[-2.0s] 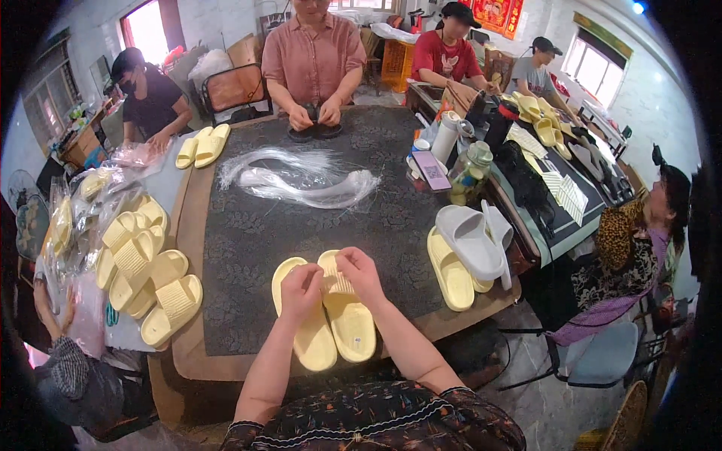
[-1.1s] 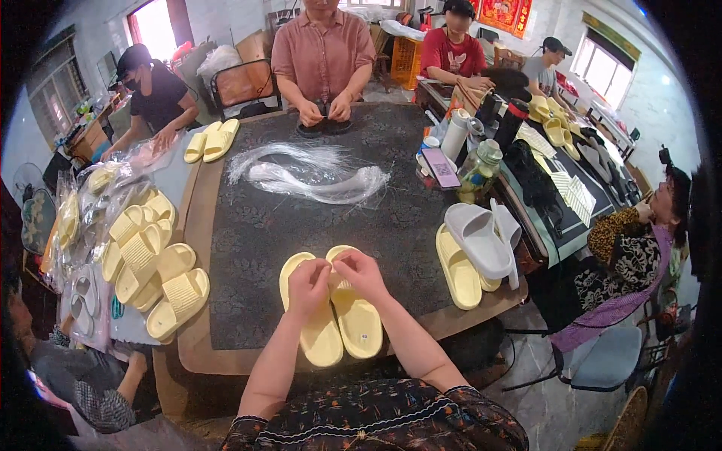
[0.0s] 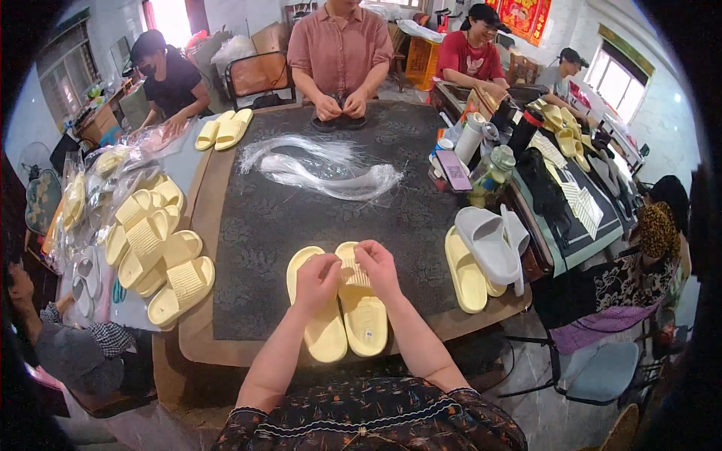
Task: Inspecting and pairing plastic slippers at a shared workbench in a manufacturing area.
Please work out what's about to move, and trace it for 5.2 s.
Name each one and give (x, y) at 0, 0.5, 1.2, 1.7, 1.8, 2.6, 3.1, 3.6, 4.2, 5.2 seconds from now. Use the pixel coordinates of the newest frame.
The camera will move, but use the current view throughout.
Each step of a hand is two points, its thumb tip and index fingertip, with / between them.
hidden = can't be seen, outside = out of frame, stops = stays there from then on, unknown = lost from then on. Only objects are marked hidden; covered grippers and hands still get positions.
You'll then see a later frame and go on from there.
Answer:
yellow slipper: (320, 313) (320, 313) (320, 313) (320, 313) (320, 313) (320, 313) (320, 313) (316, 306) (318, 304) (477, 244)
yellow slipper: (362, 302) (362, 302) (362, 302) (362, 302) (362, 302) (362, 302) (361, 299) (359, 295) (364, 296) (523, 234)
yellow slipper: (129, 220) (129, 220) (129, 220) (129, 220) (129, 220) (129, 220) (129, 220) (129, 220) (175, 220) (250, 291)
yellow slipper: (147, 245) (147, 245) (147, 245) (147, 245) (147, 245) (147, 245) (147, 245) (144, 244) (199, 254) (287, 300)
left hand: (338, 266)/(337, 261) (337, 264)/(336, 260) (337, 266)/(336, 261) (337, 263)/(337, 259) (338, 264)/(337, 259) (340, 257)/(339, 253) (336, 253)/(336, 246) (123, 260)/(103, 248) (178, 236)/(177, 233) (254, 291)/(251, 292)
right hand: (357, 250)/(355, 249) (346, 259)/(346, 258) (351, 257)/(350, 255) (348, 257)/(347, 256) (349, 257)/(347, 257) (368, 250)/(375, 238) (338, 311)/(358, 297) (329, 306)/(352, 296) (332, 304)/(353, 296) (505, 244)/(510, 248)

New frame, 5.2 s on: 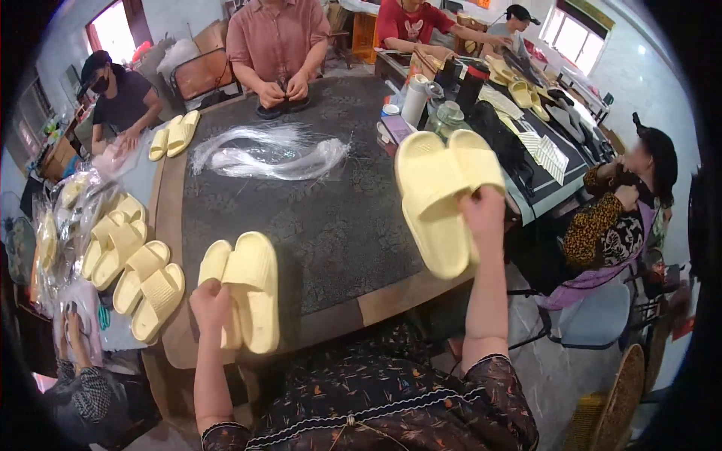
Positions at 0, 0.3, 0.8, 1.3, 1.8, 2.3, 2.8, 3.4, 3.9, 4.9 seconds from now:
yellow slipper: (433, 203) (459, 193) (447, 192) stops
yellow slipper: (219, 288) (264, 292) (274, 290) (291, 300) stops
yellow slipper: (255, 290) (309, 287) (320, 283) (335, 293) stops
left hand: (223, 287)/(221, 289) (274, 284)/(276, 284) (267, 256)/(257, 243) (293, 264)/(282, 249) (293, 236)/(293, 232) (283, 234)/(284, 234) stops
right hand: (462, 199)/(469, 202) (481, 180)/(490, 181) (351, 243)/(353, 234) (307, 247)/(309, 243) (305, 228)/(308, 230) stops

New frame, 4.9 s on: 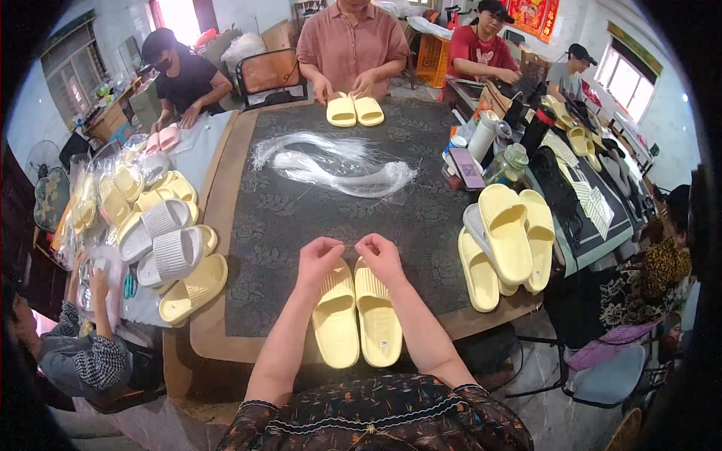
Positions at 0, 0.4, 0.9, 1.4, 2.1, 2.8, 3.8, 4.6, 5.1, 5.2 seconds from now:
gray slipper: (153, 229) (153, 229) (153, 229) (153, 229) (153, 229) (153, 229) (176, 219) (222, 201) (283, 261) (284, 263)
gray slipper: (173, 255) (173, 255) (173, 255) (173, 255) (173, 255) (173, 255) (178, 252) (242, 236) (318, 289) (319, 284)
left hand: (342, 249)/(341, 246) (343, 249)/(342, 247) (345, 253)/(343, 250) (343, 249)/(341, 246) (343, 249)/(342, 247) (340, 238)/(339, 238) (176, 234)/(147, 227) (226, 208)/(229, 204) (289, 267)/(289, 265) (291, 262)/(291, 261)
right hand: (357, 246)/(359, 247) (358, 247)/(360, 247) (354, 250)/(357, 250) (356, 248)/(359, 248) (355, 250)/(357, 250) (374, 259)/(373, 256) (350, 299)/(368, 301) (351, 301)/(364, 304) (349, 304)/(360, 306) (354, 308)/(365, 311)

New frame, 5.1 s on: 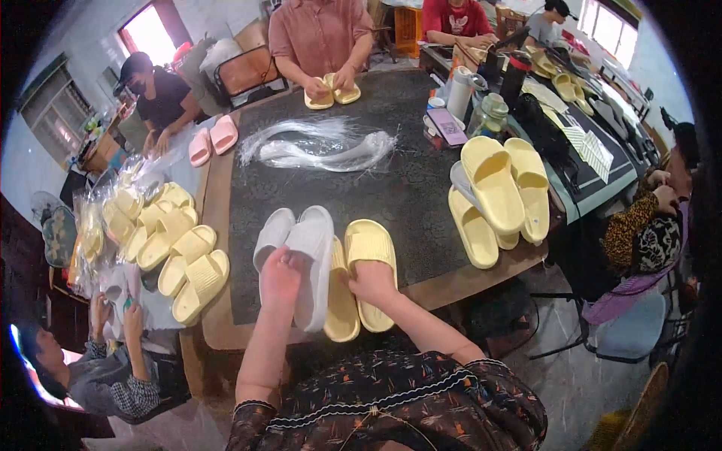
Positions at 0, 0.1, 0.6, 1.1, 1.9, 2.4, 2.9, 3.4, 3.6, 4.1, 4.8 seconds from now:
yellow slipper: (341, 290) (344, 291) (506, 174) (525, 155) stops
yellow slipper: (371, 274) (377, 278) (554, 182) (555, 168) stops
gray slipper: (273, 242) (275, 244) (286, 259) (308, 266) (309, 273) (326, 283) (329, 288) stops
gray slipper: (311, 265) (312, 261) (333, 265) (359, 276) (365, 281) stops
left hand: (282, 248)/(283, 247) (284, 244)/(285, 243) (301, 254)/(302, 254) (329, 263)/(330, 264) (318, 263)/(303, 239) (331, 242)/(321, 241) (339, 218)/(335, 212) (335, 223)/(337, 219) stops
right hand: (346, 277)/(357, 278) (351, 280)/(363, 282) (536, 177)/(544, 184) (541, 147)/(548, 152) (361, 243)/(363, 234) (344, 238)/(358, 234) (346, 222)/(351, 223) stops

